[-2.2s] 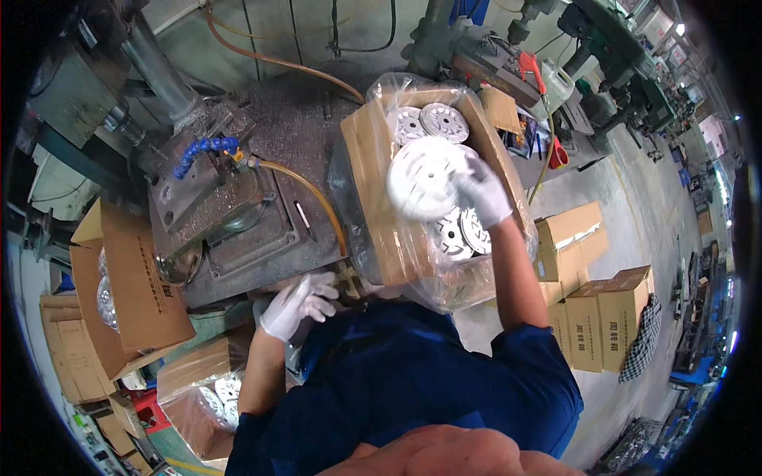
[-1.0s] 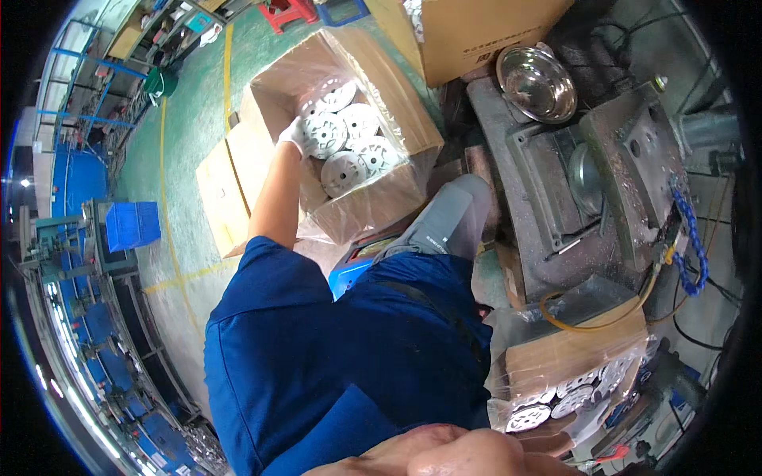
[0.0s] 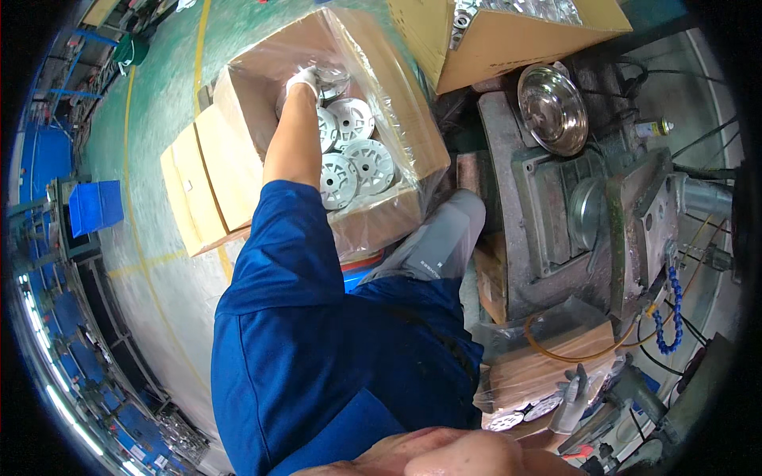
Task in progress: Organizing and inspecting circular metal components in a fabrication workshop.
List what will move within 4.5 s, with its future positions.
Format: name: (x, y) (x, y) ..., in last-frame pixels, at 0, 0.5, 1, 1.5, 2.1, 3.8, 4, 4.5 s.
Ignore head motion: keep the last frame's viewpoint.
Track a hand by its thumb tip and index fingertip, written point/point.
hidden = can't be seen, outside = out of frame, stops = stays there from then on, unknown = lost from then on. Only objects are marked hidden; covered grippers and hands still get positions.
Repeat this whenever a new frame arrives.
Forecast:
round silver metal disc: (327, 81) (499, 214) (556, 347) (625, 300) (661, 213) (656, 208) (656, 205) (658, 212)
left hand: (314, 69)/(316, 73) (352, 97)/(368, 77) (552, 324)/(583, 328) (628, 266)/(631, 210) (666, 198)/(653, 152) (662, 191)/(647, 145) (661, 190)/(647, 147) (663, 195)/(648, 150)
right hand: (578, 377)/(579, 366) (564, 366)/(558, 350) (563, 359)/(558, 339) (550, 330)/(555, 314) (497, 362)/(495, 350) (493, 359)/(496, 349) (490, 357)/(494, 346) (498, 358)/(502, 346)

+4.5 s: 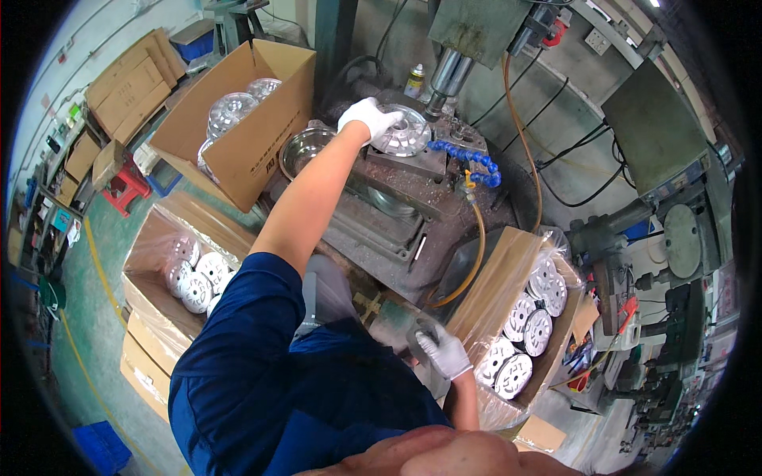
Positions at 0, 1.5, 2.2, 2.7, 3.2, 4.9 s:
round silver metal disc: (400, 131) (263, 156) (501, 326) (513, 313) hidden hidden
left hand: (402, 117)/(373, 109) (278, 145)/(299, 151) (384, 276)/(385, 291) (326, 238)/(331, 251) (233, 251)/(231, 238) (191, 290)/(198, 290)
right hand: (419, 336)/(426, 328) (432, 351)/(439, 341) (529, 339)/(533, 335) (530, 322)/(539, 322) (525, 331)/(532, 327) (558, 303)/(564, 296)

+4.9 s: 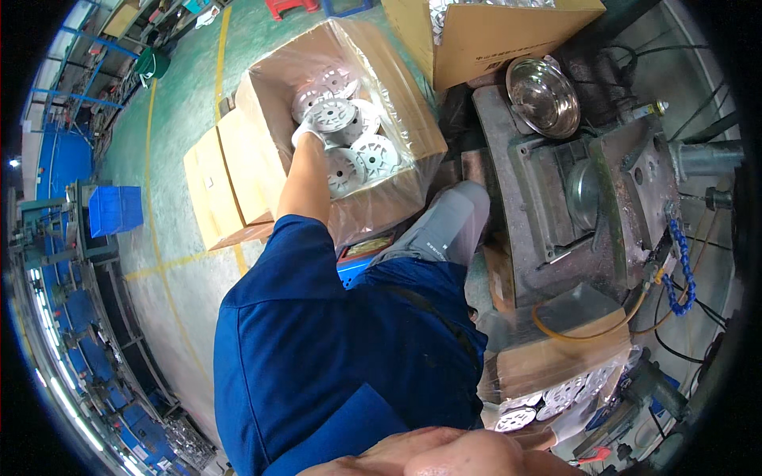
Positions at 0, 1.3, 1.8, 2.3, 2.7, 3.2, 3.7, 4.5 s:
round silver metal disc: (330, 115) (355, 96) (478, 296) (517, 349) (533, 377) (533, 408) (562, 290) (535, 247)
left hand: (306, 123)/(313, 126) (313, 91)/(334, 53) (461, 320)/(466, 316) (475, 302)/(480, 277) (456, 292)/(464, 270) (477, 208)/(469, 189) (583, 259)/(578, 243) (552, 237)/(549, 195)
right hand: (593, 396)/(599, 393) (552, 414)/(551, 391) (505, 296)/(473, 293) (530, 368)/(530, 353) (545, 405)/(552, 388) (547, 430)/(555, 414) (578, 313)/(572, 292) (566, 337)/(574, 314)

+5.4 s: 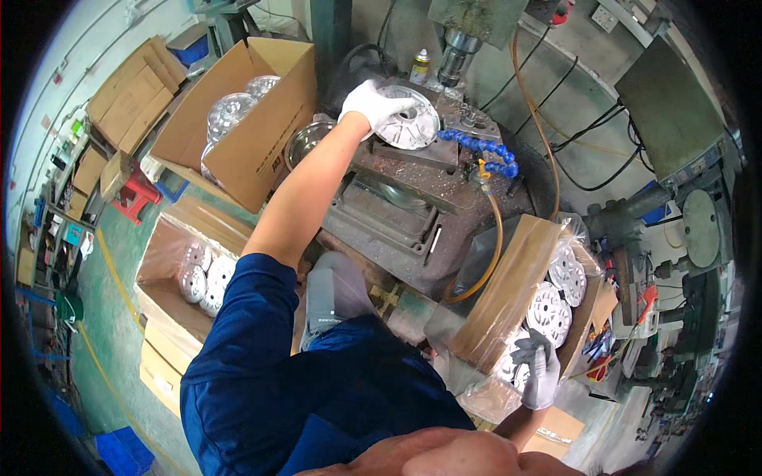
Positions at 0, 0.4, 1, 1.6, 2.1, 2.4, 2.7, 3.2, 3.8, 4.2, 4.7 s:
round silver metal disc: (404, 118) (407, 121) (404, 120) (404, 119) (405, 120) (406, 118) (415, 122) (378, 106) (367, 98) (385, 109) (412, 338)
left hand: (412, 105)/(382, 88) (413, 112)/(386, 104) (410, 109)/(378, 101) (409, 109)/(381, 102) (409, 109)/(379, 98) (409, 108)/(379, 98) (416, 111)/(388, 108) (385, 87)/(372, 93) (371, 81)/(358, 91) (374, 82)/(360, 84) (401, 300)/(409, 321)
right hand: (541, 345)/(532, 333) (527, 338)/(523, 327) (524, 348)/(524, 333) (520, 344)/(520, 329) (517, 352)/(517, 337) (510, 345)/(514, 328) (506, 355)/(510, 338) (479, 357)/(484, 339) (486, 383)/(494, 365) (494, 393)/(503, 376) (438, 356)/(459, 327)

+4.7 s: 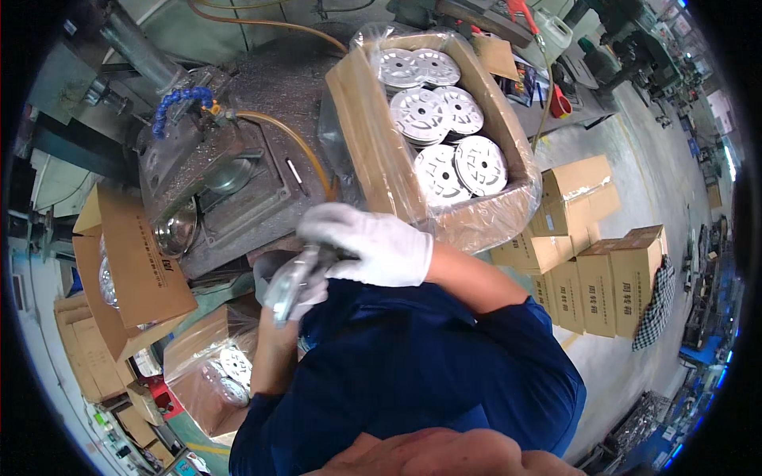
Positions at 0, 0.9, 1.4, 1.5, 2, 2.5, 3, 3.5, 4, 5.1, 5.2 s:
round silver metal disc: (298, 281) (447, 173) stops
round silver metal disc: hidden hidden hidden hidden (239, 390) (283, 379) (194, 338) (260, 224) (198, 209) (170, 150) (170, 149)
left hand: (290, 253)/(318, 258) (414, 218)/(406, 221) (287, 311)/(293, 309) (236, 336)/(237, 329) (245, 381)/(239, 385) (275, 375)/(273, 379) (188, 356)/(190, 350) (239, 284)/(183, 248) (185, 199)/(168, 198) (163, 137)/(149, 157) (163, 137)/(151, 158)
right hand: (335, 270)/(315, 231) (455, 160)/(464, 150) (471, 145)/(478, 129) (477, 140)/(481, 126) (380, 153)/(379, 134) (365, 162)/(366, 141) (323, 230)/(317, 230) (277, 209)/(268, 204) (311, 218)/(303, 205) (385, 214)/(377, 205) (387, 214)/(378, 206)

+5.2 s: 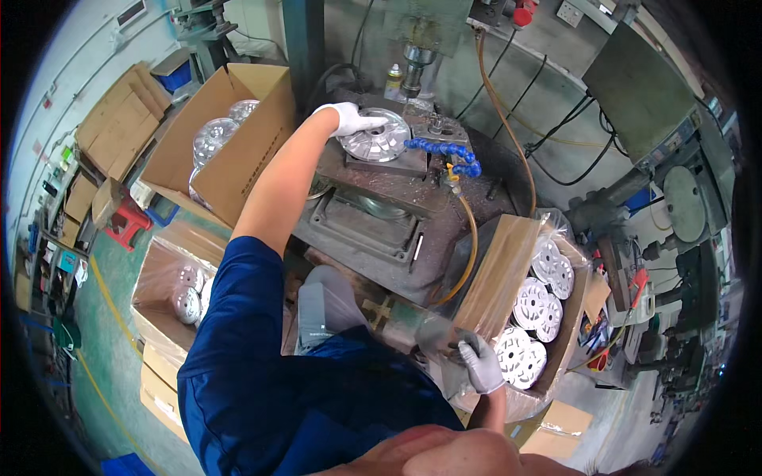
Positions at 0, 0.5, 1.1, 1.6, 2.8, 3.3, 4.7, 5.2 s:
round silver metal disc: (375, 134) (375, 134) (376, 134) (378, 133) (378, 133) (358, 129) (560, 277) hidden
left hand: (386, 126)/(352, 118) (384, 125)/(352, 112) (383, 123)/(353, 113) (383, 124)/(359, 114) (385, 125)/(354, 115) (340, 105)/(331, 107) (348, 278)/(353, 288) (205, 283)/(211, 284)
right hand: (460, 344)/(457, 333) (462, 347)/(460, 334) (463, 344)/(460, 329) (461, 347)/(460, 332) (465, 352)/(464, 336) (467, 353)/(468, 337) (566, 291)/(565, 289) (576, 291)/(577, 288)

